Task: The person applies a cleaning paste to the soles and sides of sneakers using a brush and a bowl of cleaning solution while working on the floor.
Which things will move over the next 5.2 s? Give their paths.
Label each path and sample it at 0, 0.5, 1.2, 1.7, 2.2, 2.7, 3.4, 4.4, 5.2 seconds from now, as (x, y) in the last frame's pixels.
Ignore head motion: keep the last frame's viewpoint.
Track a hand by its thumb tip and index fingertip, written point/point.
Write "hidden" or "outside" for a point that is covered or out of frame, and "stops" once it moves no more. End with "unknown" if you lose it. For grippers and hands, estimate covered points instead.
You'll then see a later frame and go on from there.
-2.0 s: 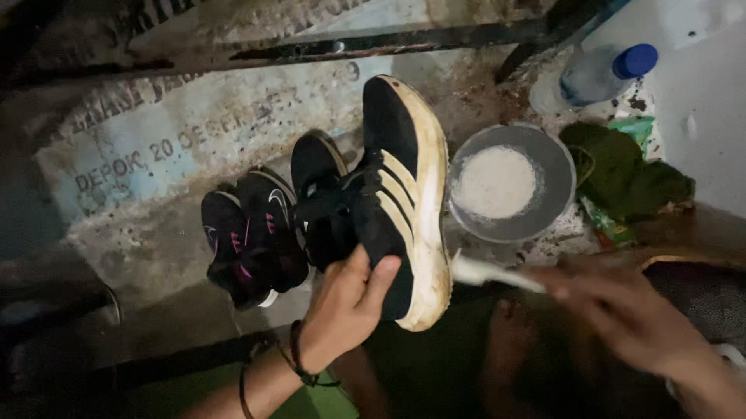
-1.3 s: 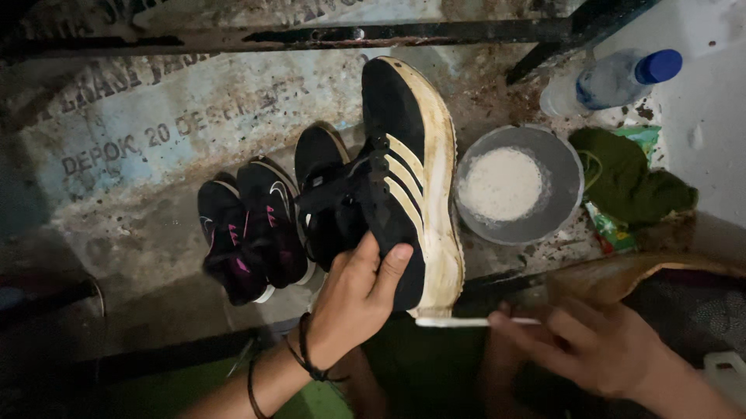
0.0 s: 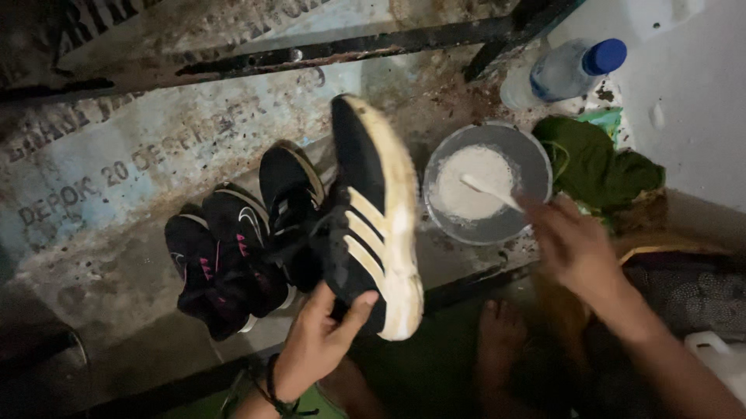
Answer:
black sneaker with white stripes: (371, 219) (357, 224) (384, 254) (392, 253) (397, 270) (398, 286) (378, 275) (363, 229) (372, 244)
white toothbrush: (495, 193) (470, 224) (448, 235) (475, 229) (491, 255) (491, 278) (485, 182) (480, 285) (488, 311)
left hand: (371, 309)/(361, 273) (355, 301)/(339, 263) (365, 323)/(364, 289) (362, 340)/(352, 292) (355, 356)/(348, 337) (353, 364)/(332, 360) (352, 325)/(350, 286) (397, 280)/(368, 233) (377, 244)/(362, 257)
right hand: (539, 233)/(522, 205) (499, 256)/(480, 232) (518, 273)/(487, 248) (534, 256)/(510, 235) (548, 270)/(516, 252) (541, 282)/(516, 272) (523, 233)/(502, 192) (562, 301)/(513, 286) (560, 323)/(516, 314)

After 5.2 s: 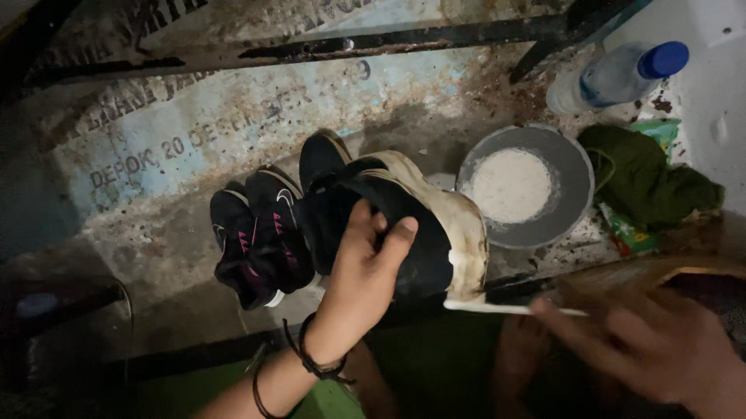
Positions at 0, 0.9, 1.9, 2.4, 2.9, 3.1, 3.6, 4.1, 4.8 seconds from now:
black sneaker with white stripes: (402, 227) (399, 179) (419, 219) (421, 229) (425, 230) (413, 234) (397, 177) (345, 135) (391, 198)
white toothbrush: (511, 308) (520, 196) (504, 239) (486, 281) (493, 261) (483, 261) (514, 196) (502, 220) (473, 227)
left hand: (407, 227)/(392, 239) (415, 244)/(332, 154) (431, 217)/(376, 127) (421, 218)/(361, 131) (426, 223)/(362, 131) (407, 205)/(348, 132) (405, 236)/(342, 147) (346, 226)/(293, 200) (397, 207)/(329, 122)
right hand: (585, 329)/(540, 314) (547, 259)/(540, 208) (591, 278)/(546, 246) (541, 304)/(510, 291) (569, 283)/(545, 265) (552, 285)/(519, 276) (555, 240)/(538, 210) (529, 244)/(515, 234) (559, 262)/(510, 243)

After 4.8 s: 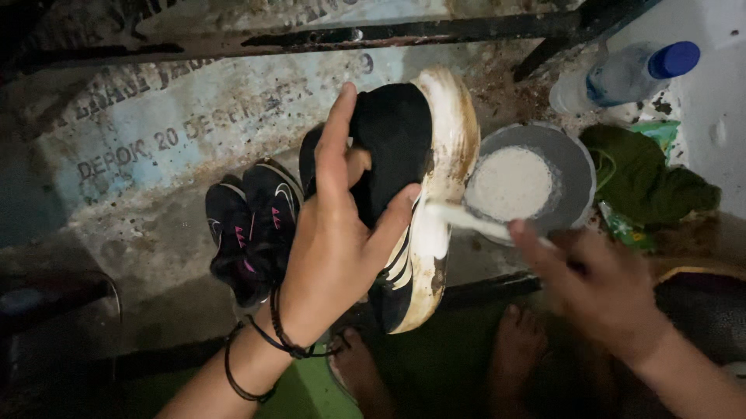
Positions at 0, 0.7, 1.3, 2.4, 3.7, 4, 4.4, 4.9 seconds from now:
black sneaker with white stripes: (408, 192) (363, 158) (341, 154) (486, 7) outside stops
white toothbrush: (480, 225) (462, 262) (463, 295) (590, 287) (648, 257) (658, 260) (648, 247) (631, 243)
black shoelace: hidden hidden hidden hidden hidden hidden (439, 43) (240, 162)
left hand: (414, 201)/(349, 110) (348, 141)/(242, 65) (298, 118)/(212, 55) (503, 27)/(510, 19) unknown
right hand: (566, 261)/(518, 241) (517, 310)/(497, 281) (524, 312)/(500, 300) (629, 324)/(621, 295) (659, 292)/(665, 271) (671, 294)/(675, 273) (661, 288)/(666, 263) (644, 289)/(648, 263)

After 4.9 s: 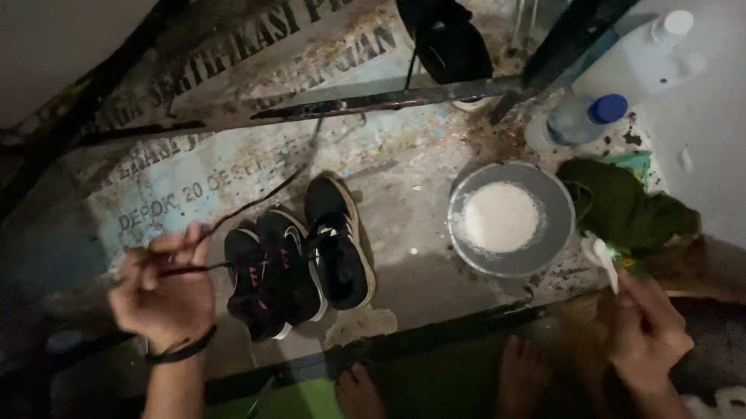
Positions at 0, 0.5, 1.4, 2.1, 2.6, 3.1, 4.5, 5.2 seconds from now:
black sneaker with white stripes: (340, 242) (340, 242) (340, 242) (340, 242) (340, 242) (340, 242) (333, 239) (365, 221)
white toothbrush: (607, 264) (600, 263) (581, 253) (578, 254) (567, 249) (571, 246) (581, 238) (544, 223)
black shoelace: (239, 212) (349, 194) (85, 304) (257, 270) hidden hidden hidden hidden
left hand: (142, 277)/(168, 291) (298, 282)/(287, 298) (21, 339)/(35, 334) (263, 279)/(262, 270) (305, 310)/(313, 298) (323, 281)/(308, 269) (369, 297)/(349, 275) (363, 254)/(352, 246)
right hand: (624, 309)/(626, 283) (619, 298)/(615, 278) (599, 292)/(597, 269) (588, 295)/(585, 263) (584, 291)/(578, 258) (585, 286)/(580, 271) (597, 279)/(592, 252) (578, 262)/(570, 243)

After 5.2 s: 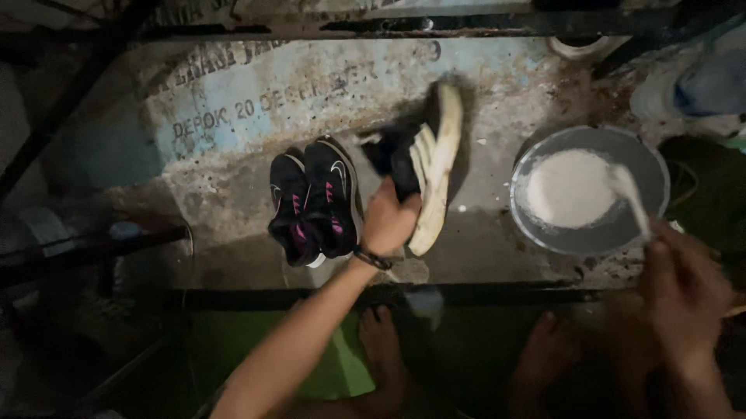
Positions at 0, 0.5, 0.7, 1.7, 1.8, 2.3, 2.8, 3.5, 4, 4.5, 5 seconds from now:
black sneaker with white stripes: (422, 169) (462, 170) (470, 171) (523, 180) (529, 179) (531, 174) (526, 174) (453, 156) (466, 160) (489, 165) (488, 166)
white toothbrush: (633, 203) (593, 180) (569, 195) (499, 271) (498, 285) (513, 283) (519, 281) (578, 201) (573, 233) (549, 249) (542, 270)
left hand: (416, 203)/(404, 192) (415, 193)/(409, 217) (421, 203)/(433, 216) (458, 195)/(475, 185) (461, 194)/(476, 184) (461, 190)/(476, 181) (457, 189)/(476, 181) (415, 174)/(426, 168) (427, 179)/(437, 172) (440, 185)/(459, 171) (440, 186)/(460, 171)
right hand: (664, 253)/(658, 230) (612, 229)/(610, 210) (592, 238)/(577, 212) (575, 295)/(549, 272) (575, 300)/(542, 285) (589, 313)/(552, 285) (594, 304)/(553, 290) (601, 261)/(589, 222) (607, 264)/(585, 250) (615, 292)/(583, 267) (581, 302)/(578, 295)

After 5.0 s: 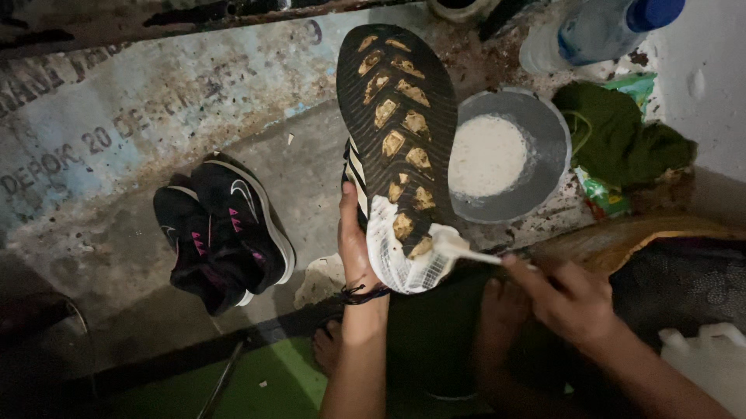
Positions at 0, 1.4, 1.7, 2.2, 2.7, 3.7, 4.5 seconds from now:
black sneaker with white stripes: (399, 157) (448, 171) (420, 164) (364, 153) (362, 152) (353, 154) (379, 156)
white toothbrush: (476, 255) (453, 225) (545, 144) (477, 195) (437, 234) (458, 232) (489, 215)
left hand: (351, 193)/(371, 169) (380, 196)/(399, 179) (362, 195)/(382, 182) (318, 190)/(333, 180) (326, 209)/(339, 188) (316, 204)/(325, 175) (331, 201)/(344, 176)
right hand: (518, 279)/(515, 273) (518, 245)/(491, 228) (577, 200)/(563, 174) (508, 221)/(496, 204) (498, 273)/(470, 244) (529, 253)/(498, 234) (532, 241)/(510, 228)

